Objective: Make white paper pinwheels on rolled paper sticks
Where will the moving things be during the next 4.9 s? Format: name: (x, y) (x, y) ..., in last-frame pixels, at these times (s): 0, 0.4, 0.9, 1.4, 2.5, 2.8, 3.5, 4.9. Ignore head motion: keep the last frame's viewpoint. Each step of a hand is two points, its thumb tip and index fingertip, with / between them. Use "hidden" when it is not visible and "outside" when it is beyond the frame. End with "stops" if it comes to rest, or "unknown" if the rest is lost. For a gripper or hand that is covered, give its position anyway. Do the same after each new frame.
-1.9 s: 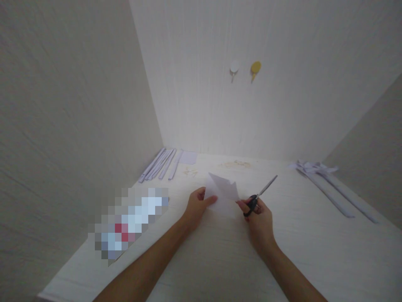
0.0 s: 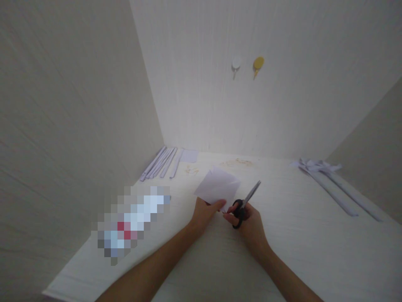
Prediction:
white paper square: (218, 189) (219, 189) (221, 190) (220, 189) (195, 180) stops
black-handled scissors: (244, 203) (245, 202) (248, 201) (247, 201) (222, 218) (223, 217) (223, 217) (226, 210)
left hand: (225, 200)/(223, 197) (227, 202)/(223, 193) (228, 204)/(223, 199) (228, 204)/(225, 199) (205, 182)/(208, 188) (206, 183)/(208, 189) (207, 184)/(209, 192) (208, 185)/(209, 192)
right hand: (224, 215)/(233, 211) (225, 213)/(234, 210) (227, 209)/(235, 210) (227, 210)/(235, 210) (216, 225)/(227, 239) (216, 224)/(227, 240) (216, 223)/(227, 238) (219, 217)/(227, 228)

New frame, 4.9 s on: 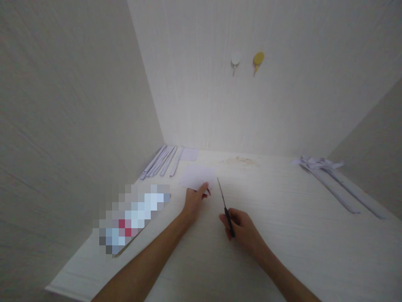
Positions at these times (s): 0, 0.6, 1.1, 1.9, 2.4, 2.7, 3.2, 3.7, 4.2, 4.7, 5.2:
white paper square: (197, 178) (220, 187) (225, 188) (220, 184) (219, 186) (218, 186) (217, 186) (219, 186) stops
black-handled scissors: (225, 207) (247, 198) (263, 193) (241, 200) stops
left hand: (208, 183)/(209, 190) (222, 196)/(221, 189) (218, 194)/(216, 190) (224, 197)/(222, 188) (226, 201)/(223, 190) (226, 200)/(224, 192) (225, 199)/(224, 196) (226, 201)/(224, 191) stops
right hand: (218, 214)/(226, 225) (229, 206)/(237, 206) (241, 197)/(248, 199) (224, 211)/(232, 209) (227, 208)/(234, 208) (225, 212)/(232, 208) (225, 213)/(231, 208) (224, 212)/(233, 209) stops

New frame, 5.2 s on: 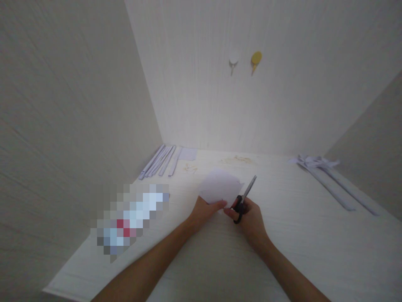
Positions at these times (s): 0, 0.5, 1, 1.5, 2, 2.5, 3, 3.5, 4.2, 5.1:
white paper square: (220, 187) (217, 186) (193, 180) (195, 179) (194, 179) (194, 179) (194, 178) (193, 179) (196, 179) (197, 179)
black-handled scissors: (242, 199) (243, 198) (220, 211) (220, 214) (220, 214) (220, 215) (219, 215) (242, 187) (247, 190) (246, 192)
left hand: (226, 201)/(224, 190) (224, 199)/(222, 195) (203, 181)/(203, 181) (205, 182)/(203, 183) (205, 182)/(203, 183) (204, 182)/(203, 184) (204, 182)/(202, 183) (206, 183)/(205, 185) (209, 185)/(209, 188) (211, 187)/(210, 190)
right hand: (225, 210)/(234, 207) (226, 208)/(233, 207) (215, 219)/(223, 231) (214, 220)/(225, 235) (214, 220)/(225, 235) (215, 220)/(225, 235) (214, 222)/(223, 234) (241, 197)/(237, 198) (255, 198)/(256, 195) (255, 199)/(255, 195)

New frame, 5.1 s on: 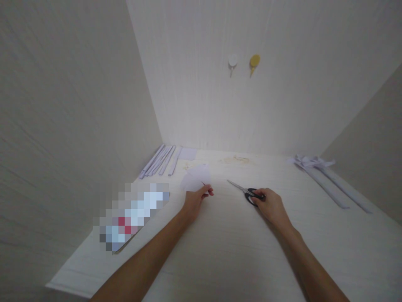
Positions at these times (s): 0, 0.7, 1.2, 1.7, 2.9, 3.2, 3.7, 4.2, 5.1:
white paper square: (197, 178) (197, 178) (198, 178) (203, 181) (223, 188) (223, 188) (222, 188) (217, 189) (220, 192)
left hand: (210, 185)/(210, 189) (210, 186)/(211, 190) (212, 187)/(212, 191) (219, 194)/(215, 185) (230, 205)/(228, 194) (231, 206)/(229, 195) (230, 205)/(229, 197) (212, 188)/(211, 181) (216, 192)/(216, 190)
right hand: (254, 197)/(253, 194) (254, 197)/(253, 193) (254, 197)/(253, 193) (252, 189)/(252, 189) (230, 200)/(234, 207) (230, 201)/(235, 208) (229, 201)/(235, 208) (227, 205)/(232, 208) (229, 199)/(225, 200)

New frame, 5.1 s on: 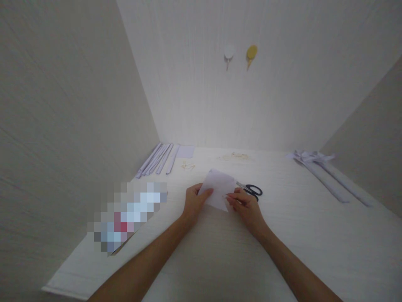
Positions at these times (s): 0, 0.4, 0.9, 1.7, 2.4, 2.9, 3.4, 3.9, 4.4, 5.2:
white paper square: (218, 190) (221, 195) (222, 198) (222, 197) (228, 209) (227, 212) (219, 194) (215, 191) stops
left hand: (213, 190)/(214, 188) (217, 195)/(218, 194) (221, 198)/(221, 201) (222, 196)/(224, 193) (225, 207)/(222, 194) (225, 212)/(224, 200) (216, 194)/(215, 188) (215, 191)/(212, 185) stops
right hand: (227, 197)/(223, 198) (229, 197)/(225, 199) (228, 198)/(226, 202) (229, 196)/(231, 184) unknown

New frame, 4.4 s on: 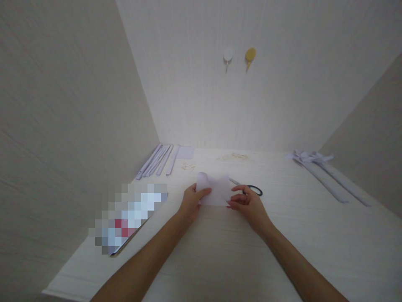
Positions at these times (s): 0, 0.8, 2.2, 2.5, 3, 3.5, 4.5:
white paper square: (214, 190) (213, 190) (219, 199) (220, 199) (221, 200) (221, 201) (227, 220)
left hand: (212, 189)/(210, 185) (213, 189)/(211, 184) (221, 199)/(217, 191) (222, 200)/(218, 191) (222, 199)/(219, 192) (223, 201)/(220, 193) (223, 214)/(223, 195)
right hand: (228, 203)/(234, 192) (231, 201)/(236, 192) (225, 201)/(227, 204) (225, 200)/(228, 203) (226, 199)/(230, 204) (225, 200)/(229, 204) (230, 214)/(231, 189)

